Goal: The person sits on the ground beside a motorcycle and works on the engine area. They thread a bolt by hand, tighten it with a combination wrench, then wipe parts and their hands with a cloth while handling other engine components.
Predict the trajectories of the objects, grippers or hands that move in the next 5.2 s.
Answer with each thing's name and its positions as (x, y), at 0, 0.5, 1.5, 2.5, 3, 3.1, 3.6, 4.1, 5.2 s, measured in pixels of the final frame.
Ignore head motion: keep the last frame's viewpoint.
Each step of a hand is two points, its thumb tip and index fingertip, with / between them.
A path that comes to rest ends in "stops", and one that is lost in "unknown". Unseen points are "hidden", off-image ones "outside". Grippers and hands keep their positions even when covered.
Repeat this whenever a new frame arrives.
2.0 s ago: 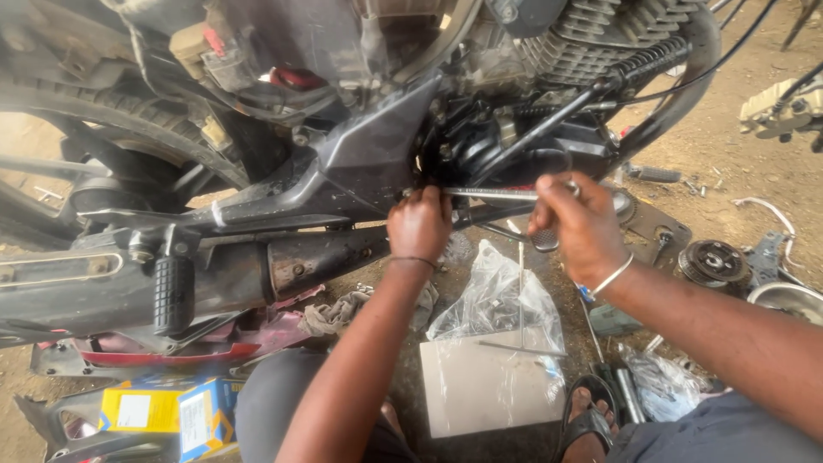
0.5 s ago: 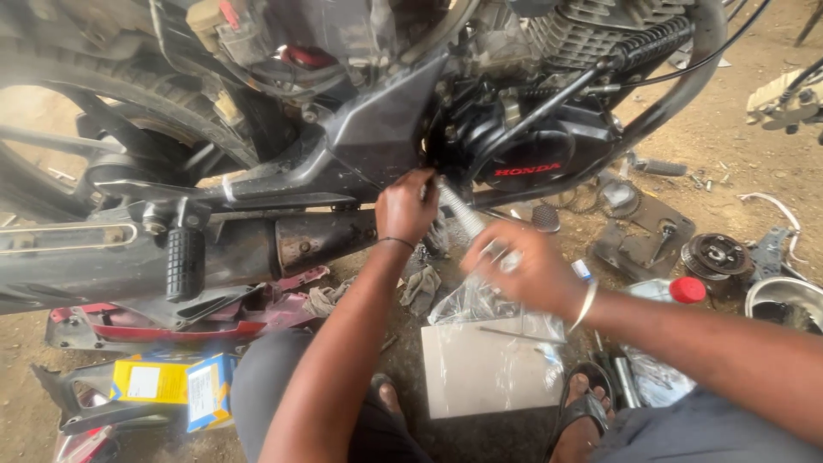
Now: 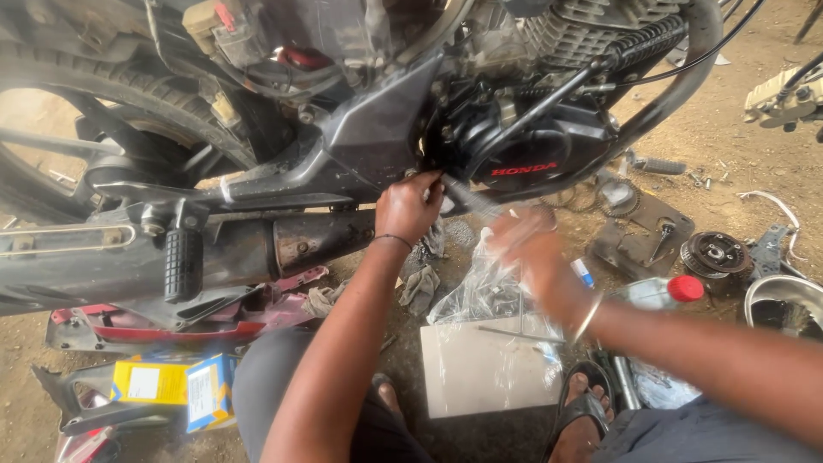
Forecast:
silver ring wrench: (476, 206) (374, 230) (313, 210) (329, 210) (340, 210) (340, 210) (340, 213) (338, 213) (357, 213)
light grey cloth: (428, 240) (407, 201) (345, 166) (362, 179) (370, 180) (369, 180) (369, 180) (366, 179) (382, 191)
left hand: (439, 188)/(440, 176) (397, 158)/(393, 145) (325, 123)/(318, 115) (345, 130)/(338, 121) (359, 132)/(352, 122) (358, 130)/(351, 121) (360, 134)/(352, 124) (357, 133)/(350, 122) (375, 139)/(368, 125)
right hand: (500, 255)/(489, 245) (456, 224)/(449, 213) (444, 191)/(432, 177) (439, 197)/(441, 188) (432, 193)/(435, 185) (430, 191)/(427, 183) (432, 193)/(436, 188) (433, 190)/(435, 187) (432, 177)/(436, 175)

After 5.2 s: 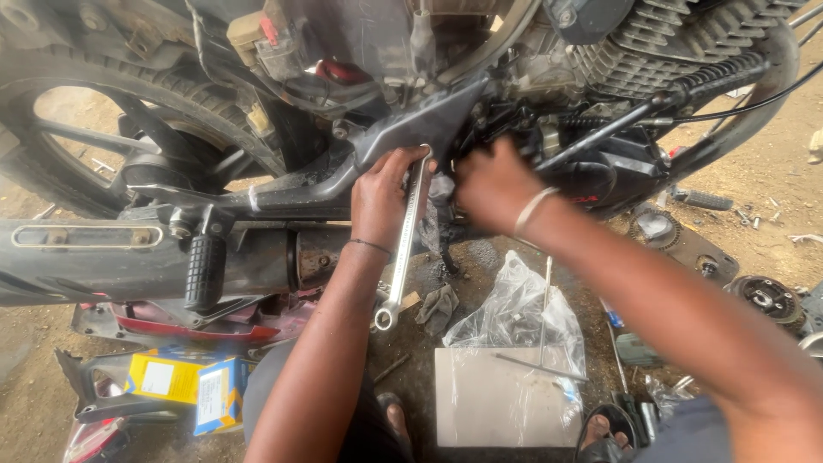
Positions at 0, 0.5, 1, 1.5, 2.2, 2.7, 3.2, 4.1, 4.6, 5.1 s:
silver ring wrench: (406, 237) (469, 287) (494, 276) (474, 281) (449, 286) (451, 284) (460, 284) (541, 230) (464, 259) (541, 228)
light grey cloth: (435, 216) (445, 278) (456, 268) (433, 275) (421, 268) (422, 269) (425, 273) (464, 269) (460, 268) (456, 268)
left hand: (432, 163)/(426, 149) (489, 228)/(468, 224) (466, 208)/(463, 214) (453, 213)/(445, 212) (441, 214)/(427, 207) (442, 215)/(427, 209) (447, 215)/(426, 213) (470, 214)/(479, 197) (471, 210)/(479, 197) (466, 212)/(474, 205)
right hand: (482, 203)/(486, 201) (623, 143)/(617, 120) (637, 99)/(606, 74) (484, 205)/(470, 203) (474, 209)/(475, 200) (477, 214)/(479, 205) (476, 215)/(474, 213) (572, 248)/(555, 256) (419, 297)/(434, 306) (592, 234)/(575, 250)

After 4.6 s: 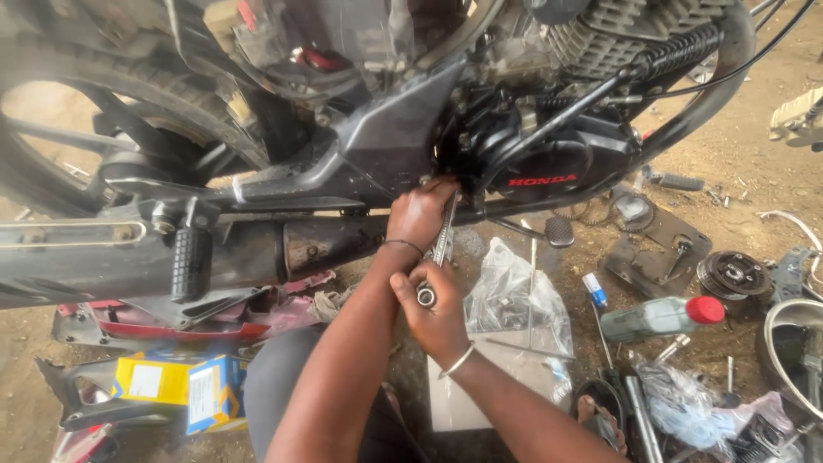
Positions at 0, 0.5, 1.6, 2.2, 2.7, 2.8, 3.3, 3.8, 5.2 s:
silver ring wrench: (441, 244) (515, 210) (519, 216) (507, 226) (461, 249) (436, 254) (480, 246) (499, 229) hidden
light grey cloth: (439, 254) (435, 254) (432, 257) (422, 254) (507, 165) (509, 170) (470, 196) (411, 265) (525, 184)
left hand: (447, 196)/(455, 183) (442, 198)/(451, 191) (452, 200)/(453, 192) (428, 207)/(456, 190) (610, 151)/(582, 107) (614, 158)/(570, 130) (507, 153)/(515, 143) (431, 220)/(461, 180) (616, 124)/(612, 115)
right hand: (397, 282)/(413, 290) (563, 212)/(548, 229) (579, 215)/(558, 239) (514, 226)/(501, 214) (454, 241)/(446, 249) (431, 240)/(434, 241) (466, 212)/(452, 244) (485, 216)/(481, 248) (399, 231)/(402, 224)

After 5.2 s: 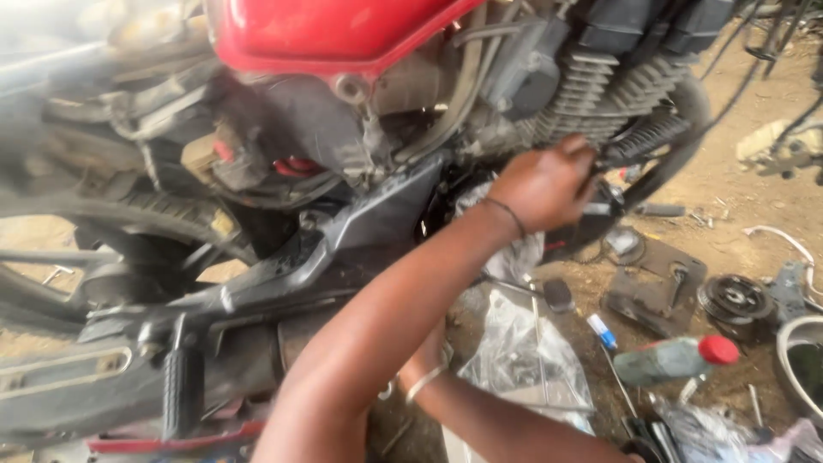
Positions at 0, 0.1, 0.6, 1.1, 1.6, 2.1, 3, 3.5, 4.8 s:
silver ring wrench: hidden hidden (497, 289) (510, 280) (515, 313) (488, 334) (480, 333) (491, 304) hidden
light grey cloth: (512, 244) (500, 248) (426, 312) (423, 339) (470, 295) (497, 270) (481, 280) (417, 365) (469, 238)
left hand: (587, 180)/(582, 171) (585, 189)/(567, 169) (435, 258)/(448, 237) (433, 283)/(454, 247) (534, 226)/(509, 161) (573, 199)/(577, 183) (514, 214)/(504, 184) (441, 287)/(436, 263) (562, 185)/(563, 169)
right hand: (396, 303)/(398, 293) (401, 297)/(400, 293) (472, 261)/(472, 294) (483, 266)/(484, 300) (471, 309)/(483, 309) (461, 327)/(478, 337) (460, 295)/(453, 319) (482, 294)/(488, 325) (470, 330)/(477, 335)

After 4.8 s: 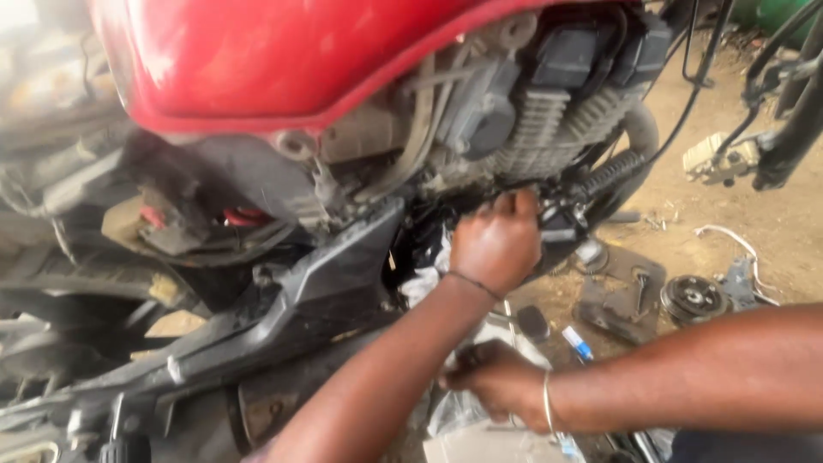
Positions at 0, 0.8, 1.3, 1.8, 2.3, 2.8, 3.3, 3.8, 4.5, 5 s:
silver ring wrench: hidden hidden hidden (477, 340) (485, 335) (484, 339) (501, 351) (519, 380) hidden hidden
light grey cloth: (431, 280) (432, 283) (457, 302) (384, 414) (385, 411) (389, 413) (393, 309) (457, 267) (474, 261) (456, 259)
left hand: (523, 216)/(522, 197) (528, 215)/(525, 201) (549, 219)/(519, 188) (413, 334)/(405, 301) (405, 316)/(410, 293) (402, 333)/(416, 298) (529, 263)/(501, 200) (571, 188)/(555, 178) (596, 218)/(579, 212) (597, 198)/(569, 156)
right hand: (442, 383)/(451, 384) (447, 363)/(459, 389) (437, 345)/(432, 364) (468, 330)/(462, 359) (479, 326)/(483, 353) (477, 340)/(475, 366) (477, 387)/(487, 365) (479, 376)/(490, 372) (478, 408)/(503, 418) (443, 392)/(446, 392)

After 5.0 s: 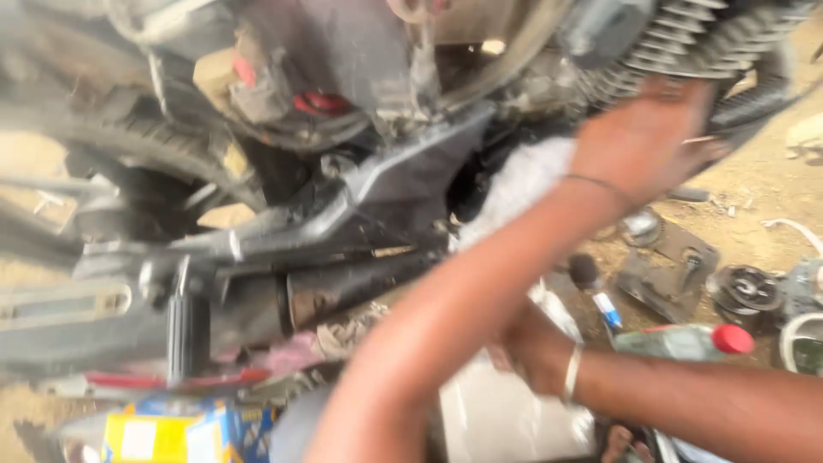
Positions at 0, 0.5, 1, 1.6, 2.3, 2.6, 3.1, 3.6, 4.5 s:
silver ring wrench: hidden (529, 269) (547, 250) hidden hidden hidden hidden (553, 321) hidden
light grey cloth: (518, 186) (322, 450) (280, 436) (496, 201) (498, 196) (494, 197) (505, 193) (490, 268) (536, 313)
small metal bolt: hidden (456, 230) (473, 222) hidden hidden hidden hidden hidden (469, 215)
left hand: (710, 138)/(688, 84) outside/(259, 421) (285, 448)/(268, 361) (648, 133)/(636, 119) (630, 121)/(620, 132) (633, 134)/(611, 139) (685, 137)/(650, 115) (510, 250)/(490, 220) (581, 357)/(570, 347)
right hand: (476, 316)/(478, 318) (537, 265)/(519, 288) (544, 249)/(536, 275) (522, 295)/(530, 285) (536, 311)/(541, 306) (517, 321)/(515, 307) (527, 299)/(530, 297) (543, 334)/(552, 337) (542, 268)/(518, 265)

